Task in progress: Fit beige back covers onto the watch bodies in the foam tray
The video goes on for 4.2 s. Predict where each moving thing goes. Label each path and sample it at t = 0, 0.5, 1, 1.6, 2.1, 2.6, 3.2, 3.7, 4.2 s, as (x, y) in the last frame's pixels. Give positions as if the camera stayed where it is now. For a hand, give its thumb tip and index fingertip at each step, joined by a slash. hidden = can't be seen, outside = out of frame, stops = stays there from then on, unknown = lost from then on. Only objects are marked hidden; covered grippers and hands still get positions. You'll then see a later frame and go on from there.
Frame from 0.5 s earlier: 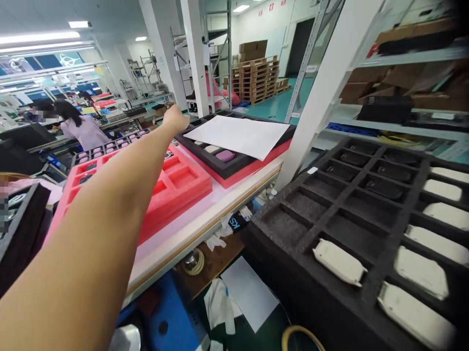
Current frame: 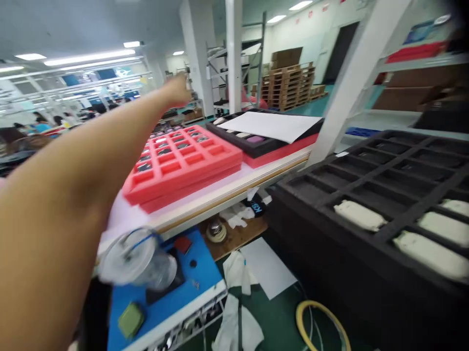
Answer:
left hand: (203, 87)/(198, 79) outside outside outside outside outside outside outside outside

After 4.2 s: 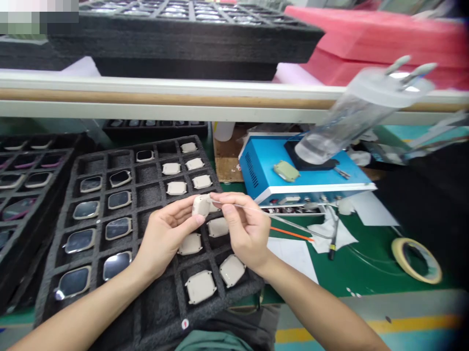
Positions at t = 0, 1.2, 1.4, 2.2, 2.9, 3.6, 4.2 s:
watch body with beige back: (202, 206) (204, 204) (204, 204) (204, 204) (173, 156) (166, 151) (166, 151)
watch body with beige back: (144, 155) (144, 155) (144, 155) (144, 155) (145, 154) (146, 153) (192, 201)
left hand: (211, 216)/(205, 196) (210, 213)/(202, 194) (210, 213)/(203, 194) (211, 214)/(204, 194) (174, 162)/(178, 155) (147, 163)/(148, 157) (203, 204)/(195, 191)

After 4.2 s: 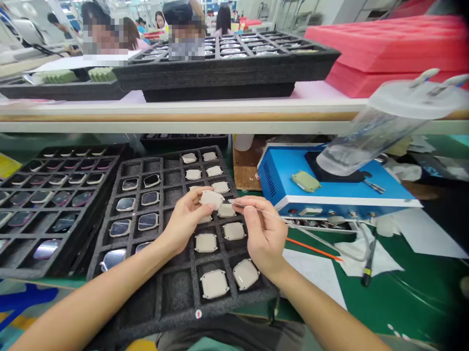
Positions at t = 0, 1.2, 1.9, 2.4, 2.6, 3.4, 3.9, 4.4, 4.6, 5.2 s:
watch body with beige back: (211, 199) (213, 200) (212, 201) (220, 197) stops
left hand: (220, 203)/(214, 192) (223, 208)/(216, 200) stops

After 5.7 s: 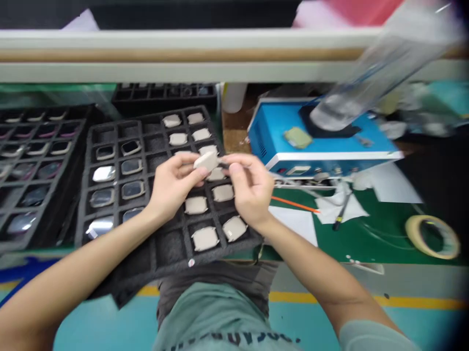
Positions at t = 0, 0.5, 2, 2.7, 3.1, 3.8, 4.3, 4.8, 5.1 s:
clear air tube with metal nozzle: (236, 169) (245, 172) (227, 172) (226, 171) (226, 171) (229, 165) stops
watch body with beige back: (207, 161) (177, 258) (172, 245) stops
watch body with beige back: (133, 215) (133, 215) (198, 168) (198, 169) (198, 169) (195, 165) stops
left hand: (219, 166)/(209, 157) (168, 262)/(175, 255) (201, 173)/(193, 163) (202, 172)/(195, 163) (202, 174)/(195, 164) (200, 167)/(193, 158) stops
right hand: (236, 163)/(228, 160) (239, 170)/(231, 169) (226, 170)/(219, 168) (226, 170)/(218, 169) (225, 170)/(217, 169) (224, 165)/(214, 164) stops

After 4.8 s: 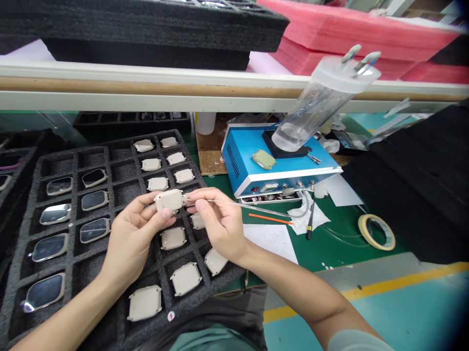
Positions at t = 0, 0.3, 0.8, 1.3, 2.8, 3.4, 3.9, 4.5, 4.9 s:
left hand: (174, 206)/(166, 194) (174, 206)/(166, 194) (175, 206)/(166, 194) (176, 207)/(166, 194) (182, 214)/(173, 198) stops

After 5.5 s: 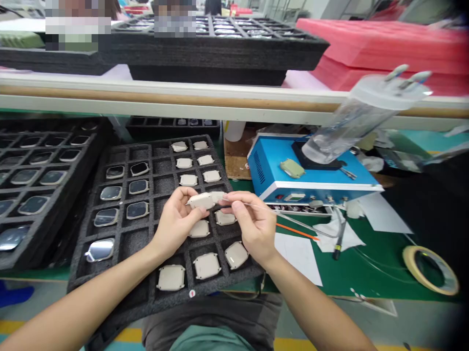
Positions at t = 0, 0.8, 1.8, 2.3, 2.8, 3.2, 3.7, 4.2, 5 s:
clear air tube with metal nozzle: (237, 204) (235, 205) (239, 195) (242, 199) (245, 198) (249, 199) (238, 204) (237, 205) (236, 208)
left hand: (211, 206)/(198, 197) (214, 205)/(208, 195) (212, 203)/(202, 185) (210, 206)/(212, 191) (211, 205)/(218, 198) (206, 205)/(212, 197) (212, 207)/(205, 198) (200, 203)/(214, 197) (200, 199)/(214, 195)
right hand: (235, 202)/(226, 201) (234, 206)/(227, 202) (236, 193)/(229, 192) (240, 197)/(231, 196) (241, 197)/(233, 196) (247, 196)/(238, 195) (242, 202)/(233, 202) (239, 203)/(230, 202) (235, 209)/(225, 206)

